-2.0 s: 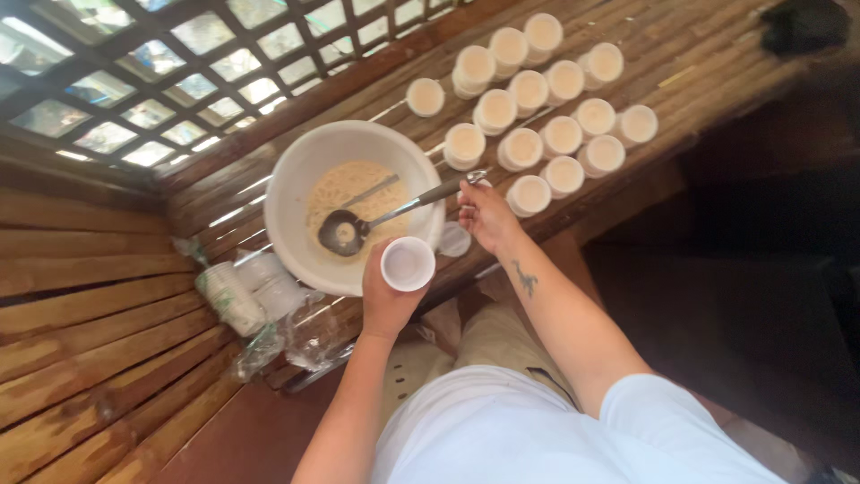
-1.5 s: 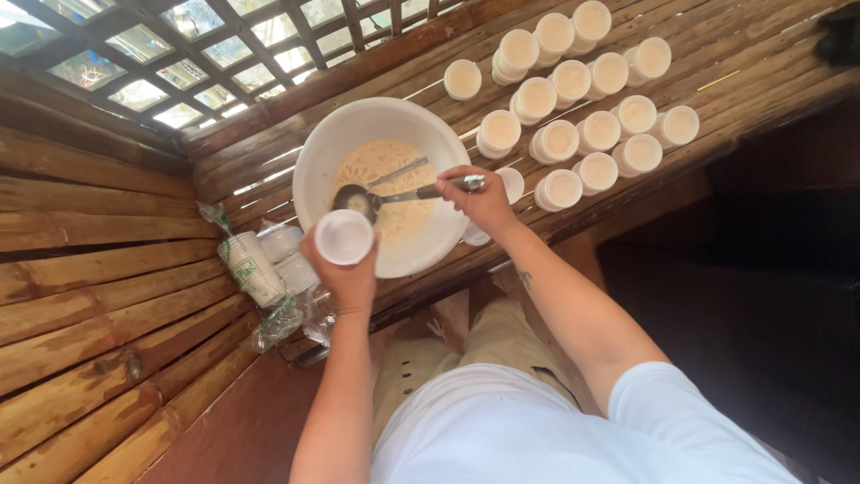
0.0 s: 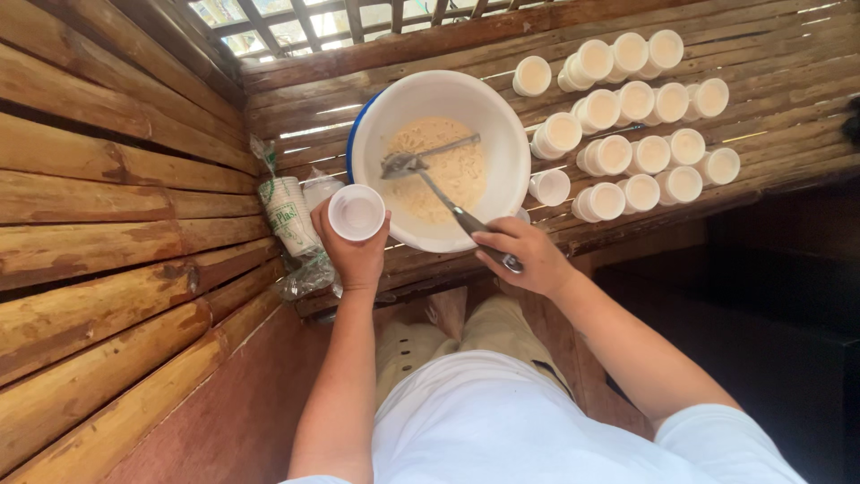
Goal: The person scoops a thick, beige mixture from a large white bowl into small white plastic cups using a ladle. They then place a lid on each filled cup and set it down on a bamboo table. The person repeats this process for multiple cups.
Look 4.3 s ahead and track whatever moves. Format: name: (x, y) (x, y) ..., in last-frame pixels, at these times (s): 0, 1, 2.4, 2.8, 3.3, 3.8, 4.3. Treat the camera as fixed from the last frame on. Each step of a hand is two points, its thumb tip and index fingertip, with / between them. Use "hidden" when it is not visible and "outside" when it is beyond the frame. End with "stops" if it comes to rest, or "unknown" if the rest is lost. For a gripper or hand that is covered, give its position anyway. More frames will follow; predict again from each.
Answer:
metal ladle with gray handle: (447, 203) (497, 226) (596, 169) (584, 196) (599, 168) (514, 194) (473, 220)
small white plastic cup: (356, 214) (373, 210) (457, 140) (455, 131) (426, 143) (392, 161) (384, 165)
left hand: (388, 215)/(343, 195) (404, 213)/(360, 191) (478, 159)/(446, 118) (476, 147)/(443, 112) (449, 158)/(412, 126) (419, 177)/(375, 147) (410, 181)/(368, 151)
right hand: (482, 254)/(476, 236) (499, 268)/(514, 253) (661, 233)/(666, 220) (599, 287)/(621, 271) (654, 249)/(659, 234) (502, 236)/(511, 223) (512, 232)/(512, 229)

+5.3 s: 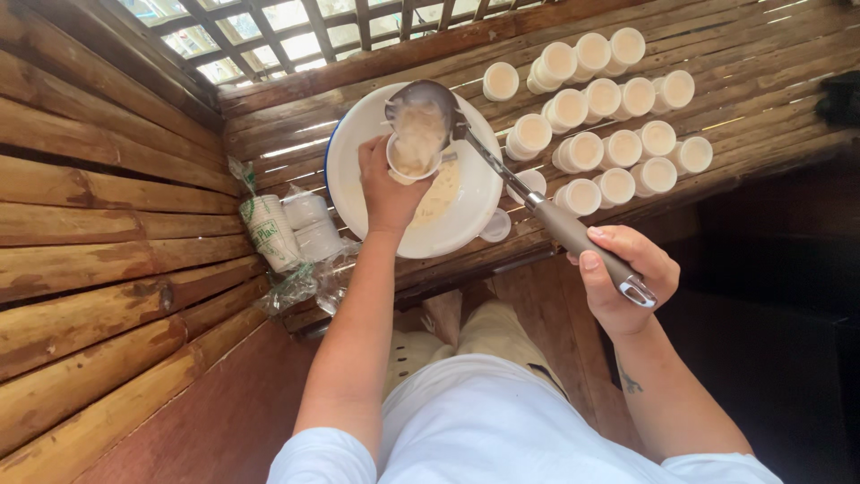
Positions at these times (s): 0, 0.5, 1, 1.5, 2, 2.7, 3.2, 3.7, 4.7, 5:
metal ladle with gray handle: (513, 181) (526, 173) (523, 170) (478, 202) (443, 197) stops
small white plastic cup: (413, 157) (413, 157) (411, 156) (370, 183) (464, 178) (509, 163) (597, 154) (650, 136) (642, 151) (640, 153)
translucent round plastic lid: hidden hidden hidden hidden hidden (539, 224) (626, 133) (658, 131) (641, 149) (640, 151)
left hand: (435, 173)/(399, 136) (434, 173)/(397, 137) (433, 174)/(395, 137) (394, 199)/(354, 170) (474, 200)/(454, 160) (509, 192)/(494, 150) (583, 192)/(577, 140) (616, 184)/(611, 116) (609, 154)/(612, 132) (610, 154)/(611, 135)
right hand: (587, 248)/(593, 232) (612, 244)/(615, 230) (618, 242)/(616, 228) (527, 201)/(527, 205) (494, 235)/(507, 211) (520, 242)/(540, 213) (613, 155)/(597, 124) (601, 169)/(632, 111) (648, 126)/(617, 135) (641, 128)/(616, 137)

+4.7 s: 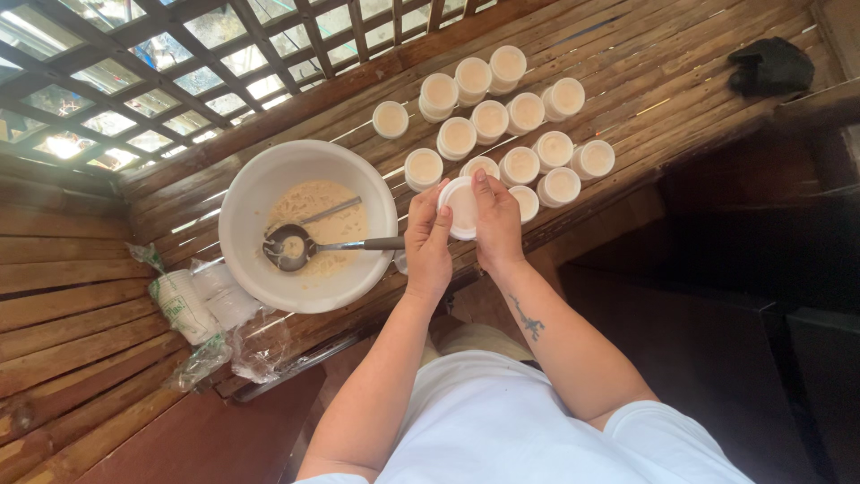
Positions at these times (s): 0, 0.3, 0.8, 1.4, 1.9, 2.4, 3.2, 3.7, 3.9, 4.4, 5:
metal ladle with gray handle: (349, 246) (349, 246) (349, 246) (349, 246) (349, 246) (349, 246) (349, 246) (349, 246) (333, 247) (341, 233) (328, 231)
small white plastic cup: (461, 210) (463, 211) (466, 253) (452, 253) (450, 246) stops
small white plastic cup: (432, 221) (432, 221) (432, 221) (432, 221) (432, 221) (422, 213) (472, 273) (365, 306) (313, 323) (205, 330) (176, 321)
translucent round plastic lid: (461, 207) (463, 208) (466, 252) (452, 252) (451, 245) stops
left hand: (447, 209)/(449, 184) (449, 208)/(452, 185) (447, 231)/(455, 234) (428, 277)/(409, 265) (430, 239)/(402, 209) (437, 226)/(400, 197) (491, 290)/(445, 251) (377, 325)/(328, 295) (330, 332)/(272, 314) (230, 333)/(158, 324) (201, 324)/(128, 313)
right hand: (484, 173)/(461, 183) (481, 174)/(464, 184) (477, 252)/(473, 240) (459, 255)/(463, 253) (462, 269)/(467, 265) (472, 283)/(476, 268) (485, 262)/(487, 256) (369, 291)/(373, 285) (356, 272)/(360, 256) (337, 248)/(343, 230) (293, 286)/(283, 272)

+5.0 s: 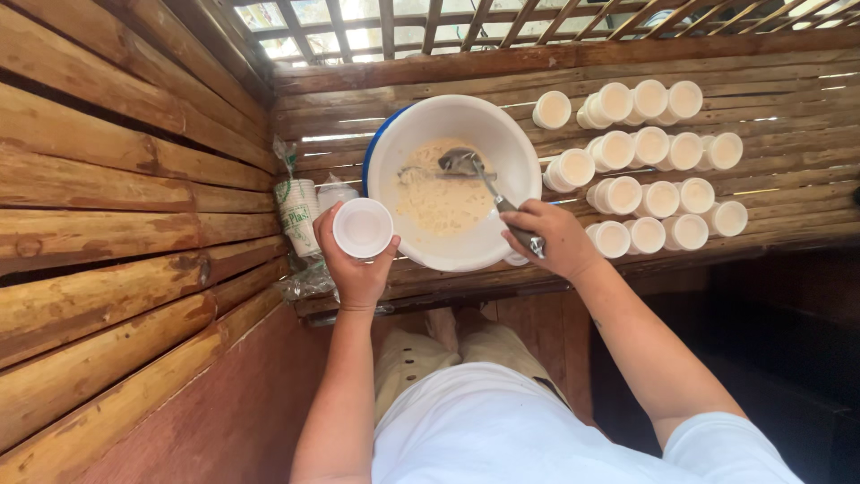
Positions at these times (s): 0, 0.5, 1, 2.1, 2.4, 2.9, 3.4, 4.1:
metal ladle with gray handle: (493, 192) (495, 228) (497, 177) (534, 200) (603, 187) (649, 138) (597, 116) (558, 154)
small white plastic cup: (363, 229) (366, 227) (364, 229) (386, 213) (427, 186) (472, 165) (480, 170) (453, 179)
left hand: (398, 239)/(340, 205) (399, 237)/(344, 204) (397, 239)/(342, 207) (416, 225)/(370, 190) (451, 206)/(418, 163) (492, 190)/(474, 137) (500, 194)/(480, 142) (476, 202)/(450, 155)
right hand: (506, 233)/(502, 216) (509, 259)/(511, 242) (481, 180)/(504, 183) (601, 209)/(595, 206) (712, 198)/(709, 197) (747, 101)/(736, 113) (611, 86)/(633, 93) (560, 166)/(585, 161)

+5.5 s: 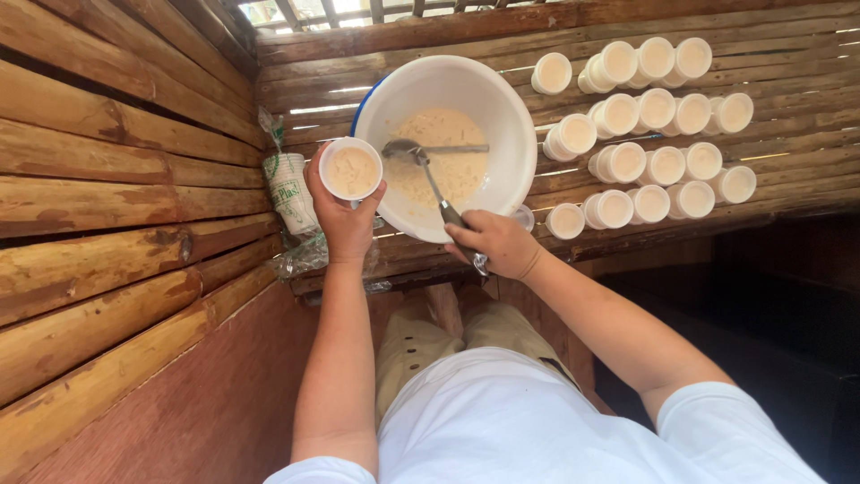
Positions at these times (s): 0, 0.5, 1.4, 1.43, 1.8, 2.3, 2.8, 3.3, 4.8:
metal ladle with gray handle: (438, 195) (456, 193) (445, 196) (444, 196) (505, 201) (466, 223) (522, 206) (622, 166) (497, 187)
small white plastic cup: (351, 169) (350, 172) (349, 176) (348, 177) (353, 174) (359, 171) (374, 167) (434, 143) (397, 142)
left hand: (386, 184)/(330, 145) (385, 187)/(330, 147) (386, 190)/(327, 152) (386, 190)/(327, 152) (388, 189)/(329, 149) (395, 187)/(339, 145) (405, 183)/(355, 141) (460, 166)/(425, 116) (431, 166)/(385, 113)
right hand: (450, 249)/(447, 230) (487, 250)/(479, 233) (485, 247)/(468, 233) (484, 248)/(467, 234) (526, 249)/(519, 231) (484, 262)/(488, 244) (579, 216)/(575, 210) (713, 225)/(712, 201) (541, 185)/(537, 185)

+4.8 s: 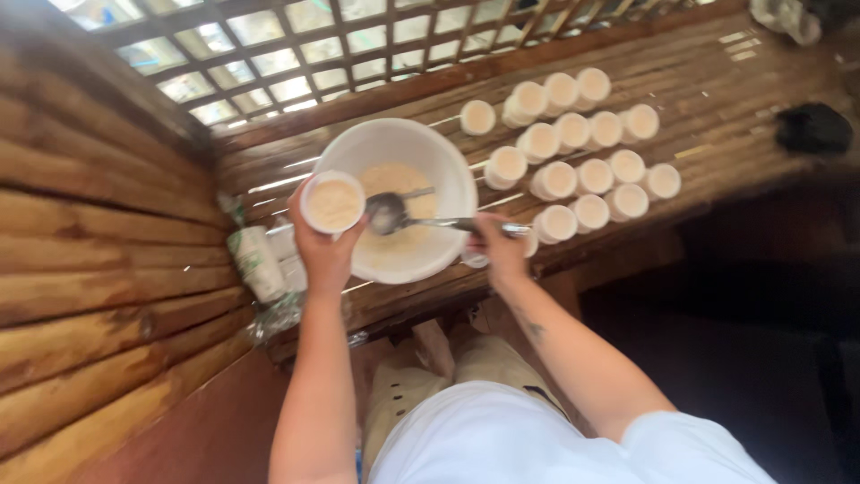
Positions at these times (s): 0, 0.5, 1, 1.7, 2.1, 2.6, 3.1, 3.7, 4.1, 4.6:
metal ladle with gray handle: (443, 223) (427, 219) stops
small white plastic cup: (332, 203) (369, 202) (412, 208) (523, 202) (567, 188) (649, 155) (645, 172) (638, 184) (637, 183) (621, 190)
small white plastic cup: hidden hidden hidden hidden (522, 202) (534, 193) (568, 212) (597, 222) stops
translucent round plastic lid: (474, 254) (474, 254) (471, 249) (541, 200) (572, 185) (658, 155) (650, 171) (640, 183) (639, 182) (621, 188)
left hand: (368, 218)/(315, 181) (400, 223)/(356, 175) (439, 232)/(405, 181) (531, 228)/(511, 173) (560, 226)/(531, 161) (534, 192)/(537, 158) (588, 203)/(574, 176) (616, 194)/(605, 173) (613, 194)/(604, 172) (612, 200)/(603, 173)
right hand: (481, 214)/(479, 214) (483, 254)/(493, 239) (468, 267)/(476, 233) (520, 230)/(540, 164) (547, 210)/(572, 148) (621, 183)/(658, 113) (621, 197)/(651, 134) (629, 207)/(653, 143) (656, 181)/(646, 140) (620, 154)/(604, 163)

